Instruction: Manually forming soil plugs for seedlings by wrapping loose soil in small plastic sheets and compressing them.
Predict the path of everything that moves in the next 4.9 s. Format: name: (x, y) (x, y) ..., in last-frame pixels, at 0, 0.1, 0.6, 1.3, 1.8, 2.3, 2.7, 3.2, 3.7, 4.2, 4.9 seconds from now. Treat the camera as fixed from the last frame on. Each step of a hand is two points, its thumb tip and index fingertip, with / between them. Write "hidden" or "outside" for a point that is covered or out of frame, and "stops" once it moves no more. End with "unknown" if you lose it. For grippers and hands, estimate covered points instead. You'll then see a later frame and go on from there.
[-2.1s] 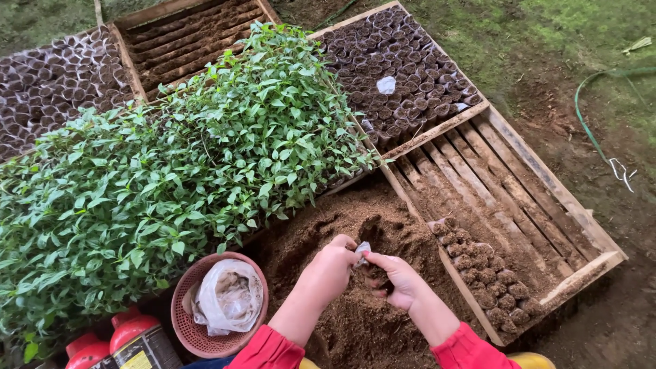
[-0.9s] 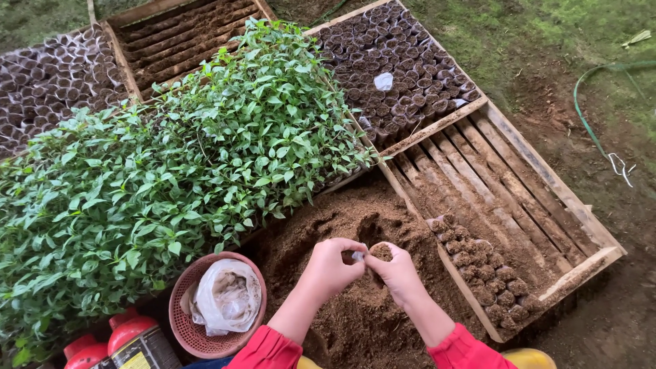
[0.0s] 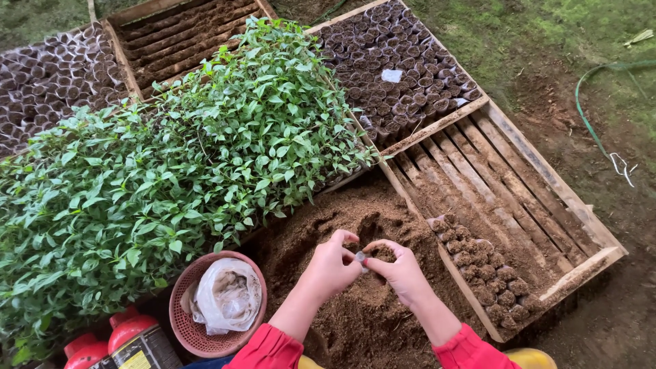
small plastic soil sleeve: (361, 259) (360, 260) (364, 262) (367, 269) (365, 266) (365, 257) (361, 253) (359, 250) (366, 259) (366, 257) (373, 255)
left hand: (355, 264)/(356, 240) (354, 262)/(355, 239) (359, 263)/(360, 258) (360, 276)/(362, 270) (361, 275)/(367, 267) (365, 266)/(372, 260) (352, 264)/(362, 249) (352, 261)/(360, 245) (357, 266)/(368, 257) (371, 265)/(375, 252) (372, 266)/(382, 230)
right hand: (363, 263)/(363, 249) (363, 265)/(360, 251) (368, 254)/(365, 256) (394, 224)/(391, 238) (394, 227)/(382, 237) (367, 263)/(368, 246) (381, 241)/(381, 227) (362, 282)/(359, 274) (379, 253)/(376, 253) (405, 226)/(403, 225) (382, 256)/(382, 244)

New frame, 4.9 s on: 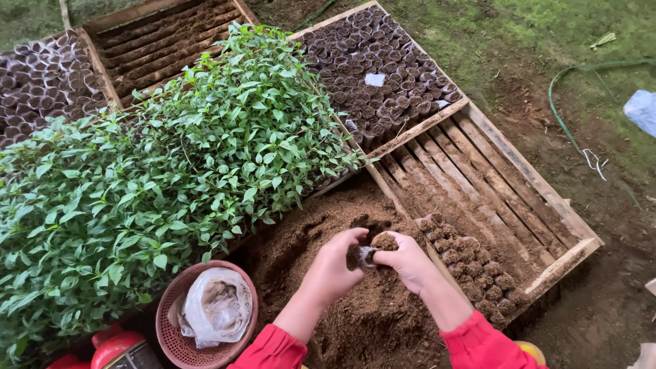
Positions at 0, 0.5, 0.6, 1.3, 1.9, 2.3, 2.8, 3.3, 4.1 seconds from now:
left hand: (361, 268)/(369, 232) (362, 272)/(369, 255) (359, 273)/(368, 254) (360, 270)/(368, 256) (368, 273)/(369, 260) (373, 270)/(371, 259) (370, 267)/(370, 257) (366, 274)/(370, 261) (364, 262)/(363, 245)
right hand: (370, 257)/(370, 246) (369, 252)/(377, 246) (376, 235)/(380, 233) (366, 264)/(371, 250) (383, 259)/(379, 246) (375, 266)/(372, 260) (381, 261)/(374, 256) (385, 269)/(372, 265) (362, 251)/(358, 239)

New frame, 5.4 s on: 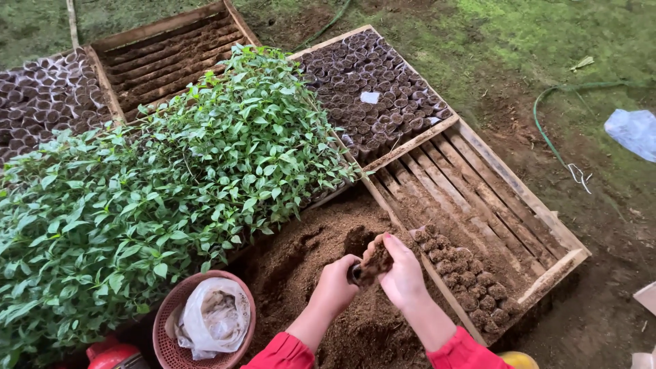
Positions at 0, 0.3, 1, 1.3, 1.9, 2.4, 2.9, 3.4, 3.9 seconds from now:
small plastic soil sleeve: (357, 273) (357, 272) (350, 274) (355, 275) (413, 217) (407, 221) (412, 218) (408, 219) (409, 227)
left hand: (356, 287)/(363, 268) (360, 289)/(365, 271) (356, 283)/(356, 258) (355, 286)/(354, 257) (367, 309)/(371, 285) (373, 299)/(380, 283) (376, 304)/(377, 287) (375, 305)/(376, 289) (370, 302)/(373, 289)
right hand: (388, 236)/(379, 239) (385, 235)/(374, 242) (381, 288)/(351, 253) (370, 287)/(351, 270) (414, 225)/(408, 222) (416, 230)/(399, 220) (422, 224)/(402, 215) (408, 220)/(401, 219) (414, 216)/(404, 215)

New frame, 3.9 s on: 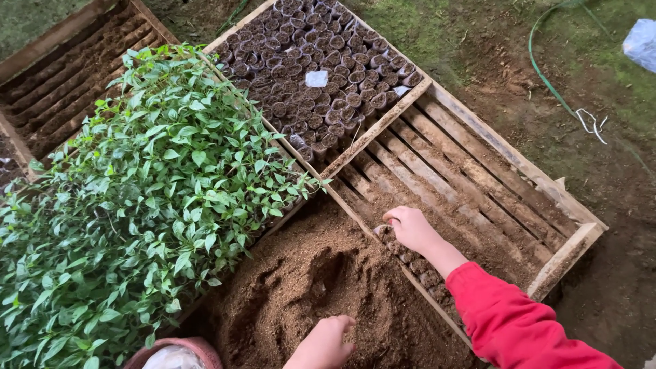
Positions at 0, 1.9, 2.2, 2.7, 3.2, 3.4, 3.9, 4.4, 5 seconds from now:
small plastic soil sleeve: hidden outside outside (291, 363) (307, 350) (317, 338) (328, 320) (305, 326) (289, 332)
right hand: (393, 220)/(382, 219) outside (282, 365)/(276, 361) outside/(321, 368) (332, 355)/(324, 349) (340, 340)/(333, 332) (346, 324)/(338, 318) (329, 317)/(324, 310) (333, 316)/(328, 298)

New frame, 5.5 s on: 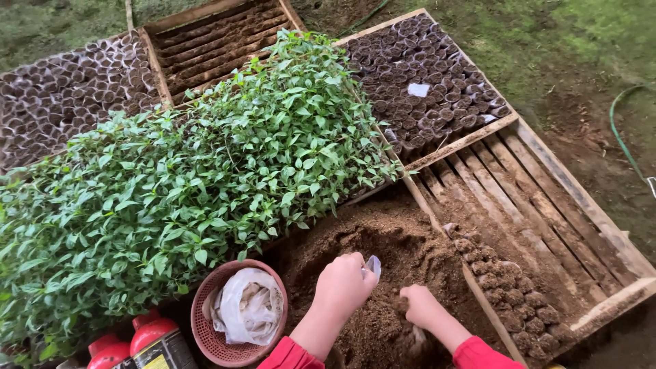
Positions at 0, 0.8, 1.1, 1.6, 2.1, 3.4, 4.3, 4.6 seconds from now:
small plastic soil sleeve: (372, 268) (379, 275) (383, 279) (388, 275) (388, 271) (380, 277) stops
left hand: (369, 267)/(357, 279) (370, 283)/(374, 281) (377, 282)/(374, 286) (382, 283)/(379, 279) (379, 276)/(387, 274) (378, 281)/(389, 272) (374, 277)/(386, 268) (380, 281)/(391, 274)
right hand: (416, 311)/(403, 304) (404, 319)/(394, 311) (405, 315)/(403, 315) (395, 281)/(392, 284) (402, 274)/(396, 259) (404, 277)/(394, 262) (410, 252)/(404, 259) (418, 240)/(409, 246)

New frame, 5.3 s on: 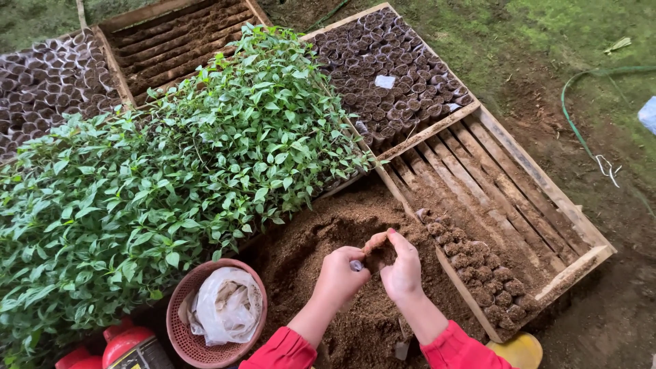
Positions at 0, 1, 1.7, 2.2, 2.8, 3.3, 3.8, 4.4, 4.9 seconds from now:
left hand: (365, 274)/(370, 264) (368, 264)/(376, 251) (371, 271)/(372, 256) (371, 273)/(367, 258) (371, 273)/(371, 256) (375, 271)/(376, 251) (371, 274)/(377, 255) (371, 269)/(375, 249) (375, 268)/(374, 245)
right hand: (393, 232)/(378, 239) (382, 262)/(379, 241) (395, 239)/(391, 230) (362, 303)/(358, 272) (385, 260)/(381, 256) (379, 258)/(380, 246) (398, 223)/(388, 232) (379, 249)/(380, 229) (376, 256)/(377, 233)

